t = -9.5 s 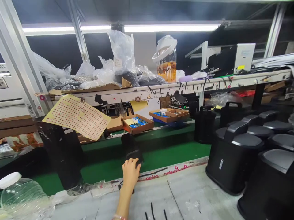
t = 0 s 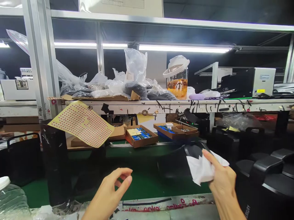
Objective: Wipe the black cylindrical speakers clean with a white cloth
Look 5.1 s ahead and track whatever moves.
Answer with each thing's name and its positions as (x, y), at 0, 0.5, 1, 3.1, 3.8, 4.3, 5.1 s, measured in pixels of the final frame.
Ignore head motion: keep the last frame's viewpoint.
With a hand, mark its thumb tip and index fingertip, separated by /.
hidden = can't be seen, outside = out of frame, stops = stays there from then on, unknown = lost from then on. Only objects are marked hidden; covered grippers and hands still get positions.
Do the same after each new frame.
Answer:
black cylindrical speaker: (183, 165) (157, 165) (153, 170) (156, 193) (174, 180) (160, 171) (142, 164)
white cloth: (202, 167) (207, 176) (194, 173) hidden hidden (213, 156) (188, 157)
left hand: (131, 174)/(132, 171) (122, 163)/(123, 159) (108, 160)/(109, 153) (150, 213)/(132, 161) (131, 177)/(124, 152) (123, 163)/(117, 155) (108, 168)/(96, 154)
right hand: (200, 151)/(204, 154) (197, 147)/(198, 157) (195, 147)/(194, 165) unknown

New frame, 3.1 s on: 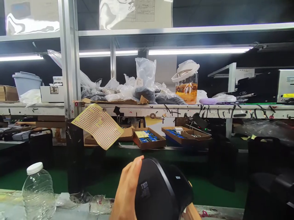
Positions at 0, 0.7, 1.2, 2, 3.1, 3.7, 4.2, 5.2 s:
black cylindrical speaker: (162, 191) (180, 183) (166, 173) (149, 164) (150, 166) (157, 177) (168, 171) (161, 182)
white cloth: hidden hidden (225, 165) (196, 163) (206, 175) (217, 171) (229, 166) hidden
left hand: (156, 207)/(140, 160) (139, 174)/(133, 152) (131, 162)/(126, 154) (120, 163)/(109, 151) (112, 162)/(113, 157) (126, 203)/(111, 151) (124, 163)/(126, 159) (108, 187)/(109, 154)

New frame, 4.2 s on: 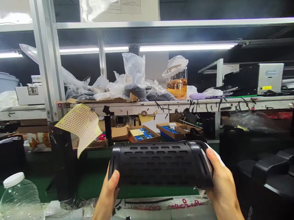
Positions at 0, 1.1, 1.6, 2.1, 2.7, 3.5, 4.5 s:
black cylindrical speaker: (160, 168) (152, 179) (165, 187) (153, 171) (146, 165) (144, 165) (147, 177)
white cloth: (216, 158) hidden hidden hidden (164, 158) (194, 152) (185, 152)
left hand: (115, 164)/(118, 160) (95, 192)/(98, 156) (117, 169)/(121, 170) (117, 166)/(113, 162) (122, 169)/(111, 154) (110, 164)/(109, 163) (110, 210)/(100, 155)

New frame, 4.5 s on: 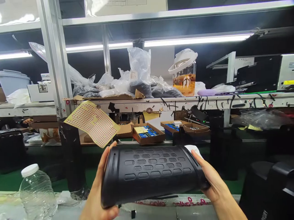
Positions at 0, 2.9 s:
black cylindrical speaker: (154, 174) (159, 183)
left hand: (119, 204)/(107, 150) (110, 159)/(108, 152)

